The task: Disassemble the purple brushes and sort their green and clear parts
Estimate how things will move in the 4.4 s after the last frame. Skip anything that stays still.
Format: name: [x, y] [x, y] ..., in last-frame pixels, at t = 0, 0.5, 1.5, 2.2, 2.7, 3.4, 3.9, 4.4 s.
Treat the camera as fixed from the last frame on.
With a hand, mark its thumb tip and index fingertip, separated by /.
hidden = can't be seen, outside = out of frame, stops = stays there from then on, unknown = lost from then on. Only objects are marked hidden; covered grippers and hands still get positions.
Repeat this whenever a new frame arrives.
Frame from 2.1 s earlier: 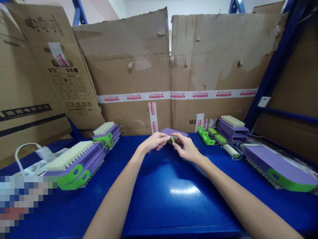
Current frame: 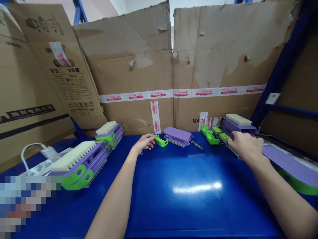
green end cap: [161, 141] [161, 141] [161, 141] [161, 141] [161, 141] [163, 142] [167, 153] [198, 169]
metal spring: [143, 152] [158, 151] [183, 138] hidden hidden hidden hidden [246, 167]
left hand: [157, 135]/[156, 138] [163, 130]/[164, 131] [172, 126]/[173, 129] [149, 131]/[149, 135] [150, 132]/[150, 136] [156, 144]/[160, 136] [164, 151]/[166, 149] [197, 169]/[194, 163]
right hand: [231, 138]/[232, 141] [187, 140]/[187, 136] [185, 148]/[185, 135] [231, 156]/[235, 153] [243, 167]/[241, 165] [236, 155]/[240, 157] [220, 159]/[223, 158] [197, 171]/[193, 164]

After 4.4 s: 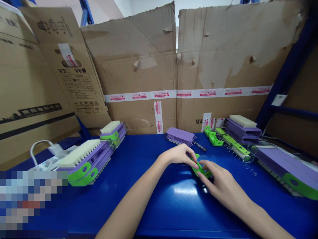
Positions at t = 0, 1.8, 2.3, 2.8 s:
green end cap: [201, 169] [226, 152] stops
purple brush body: [286, 165] [273, 157] [258, 146] [244, 136]
clear plastic cover: [255, 150] [256, 149] [240, 136] [223, 124]
left hand: [200, 169]/[197, 164] [159, 142]/[157, 143] [154, 141]/[153, 142] [162, 135]/[160, 130]
right hand: [200, 172]/[196, 165] [260, 149]/[263, 148] unknown

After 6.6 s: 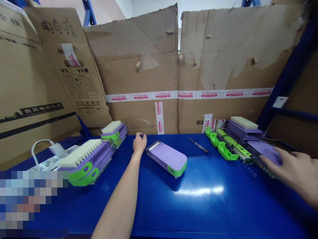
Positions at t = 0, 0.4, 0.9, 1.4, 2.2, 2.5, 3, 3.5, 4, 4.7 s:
purple brush body: [264, 153] [279, 160] stops
purple brush body: [166, 157] [166, 157] [170, 143] [167, 145] [170, 144] [169, 145] [154, 141] [155, 140] [160, 141] [160, 141]
green end cap: [178, 171] [178, 171] [178, 171] [178, 171] hidden hidden [139, 143] [140, 142] hidden hidden
clear plastic cover: [152, 147] [152, 147] [158, 138] [173, 135] [178, 147] [179, 147] [179, 149] [180, 146] [181, 144] [183, 146]
white lint roller with green base: [155, 145] [155, 145] [160, 136] [173, 134] [176, 146] [177, 146] [167, 140] [167, 139] [172, 141] [173, 140]
small screwdriver: [199, 145] [199, 145] [199, 145] [199, 145] [199, 145] [199, 145] [199, 145] [199, 145] [198, 142] [196, 139]
left hand: [145, 135]/[143, 135] [145, 135]/[144, 135] [146, 134]/[145, 134] [147, 129]/[146, 129] [172, 135]/[169, 136] [171, 138]/[168, 138] [160, 133]/[155, 134] [161, 133]/[156, 135] [166, 135]/[161, 134] [171, 140]/[162, 134]
right hand: [258, 155]/[269, 150] [203, 154]/[205, 139] [174, 149]/[173, 139] [181, 138]/[182, 132] [173, 152]/[175, 136] [176, 154]/[174, 136] [177, 152]/[176, 139] [179, 150]/[182, 138] [179, 148]/[183, 136] [198, 141]/[194, 134]

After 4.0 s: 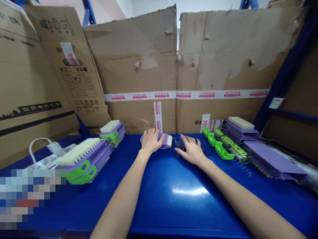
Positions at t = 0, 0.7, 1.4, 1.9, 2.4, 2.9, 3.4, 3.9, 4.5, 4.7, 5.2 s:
purple brush body: [158, 141] [158, 140] [157, 140] [155, 141] [155, 141] [154, 142] [154, 142] [150, 143] stops
white lint roller with green base: [169, 141] [171, 140] [170, 139] [169, 140] [169, 141] [169, 142] [168, 142] [170, 142] [174, 134] [178, 136] [178, 141]
small screwdriver: [195, 142] [192, 138] [185, 138] [184, 139] [182, 142] [182, 143] [180, 143] [190, 136] hidden hidden hidden
left hand: [164, 135]/[160, 134] [169, 139]/[160, 133] [168, 142]/[164, 133] [170, 140]/[167, 134] [170, 139]/[169, 135] [172, 139]/[169, 135] [171, 139]/[169, 136] [174, 139]/[169, 137] [178, 134]/[176, 128] [180, 133]/[178, 130] [175, 139]/[175, 135]
right hand: [176, 147]/[181, 135] [196, 140]/[192, 134] [187, 139]/[182, 134] [186, 141]/[180, 136] [184, 144]/[179, 139] [183, 146]/[178, 138] [182, 147]/[177, 140] [190, 138]/[188, 132] [185, 141]/[187, 133] [180, 143]/[179, 132] [179, 142]/[180, 138]

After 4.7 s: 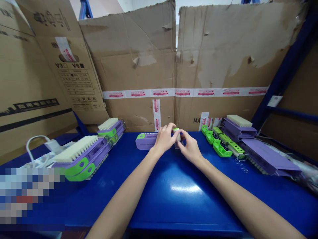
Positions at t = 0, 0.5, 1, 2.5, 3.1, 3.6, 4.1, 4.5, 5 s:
purple brush body: [148, 141] [148, 141] [150, 141] [149, 140] [150, 140] [150, 140] [158, 137] [164, 140] [161, 141]
green end cap: [141, 137] [141, 137] [141, 136] [139, 136] [139, 136] [141, 135] [150, 138] [155, 143] [161, 150]
clear plastic cover: [177, 145] [177, 144] [176, 143] hidden [255, 169] stops
white lint roller with green base: [176, 133] [176, 139] [176, 140] hidden [252, 167] stops
left hand: [179, 131]/[176, 128] [173, 137]/[174, 133] [169, 134]/[164, 131] [168, 134]/[162, 133] [168, 134]/[162, 133] [168, 132]/[164, 131] [172, 130]/[171, 127] [168, 135]/[165, 132] [166, 139]/[157, 131]
right hand: [178, 141]/[178, 130] [178, 140]/[179, 136] [174, 144]/[178, 142] unknown

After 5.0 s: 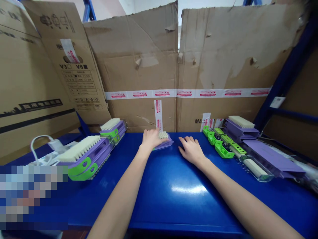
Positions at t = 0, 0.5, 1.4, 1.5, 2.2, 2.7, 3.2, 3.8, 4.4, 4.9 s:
purple brush body: [163, 141] [164, 147] [168, 145] [169, 145] [162, 145] stops
green end cap: [162, 150] [168, 157] [172, 152] [173, 152] [185, 139] [193, 139] [193, 137] [198, 145] [238, 175] [239, 170]
left hand: [168, 139]/[159, 132] [160, 131]/[154, 132] [172, 134]/[168, 139] [172, 136]/[168, 139] [163, 133]/[158, 137] [162, 133]/[157, 137] [162, 132]/[157, 136] [160, 132]/[156, 134] [161, 132]/[156, 132] [161, 132]/[157, 130]
right hand: [181, 147]/[180, 138] [186, 145]/[185, 140] [170, 154]/[174, 135] [170, 154]/[174, 135] [181, 142]/[183, 129] [191, 136]/[192, 140] [195, 138]/[193, 131] [200, 150]/[199, 152] [243, 186]/[240, 175] [241, 177]/[240, 163]

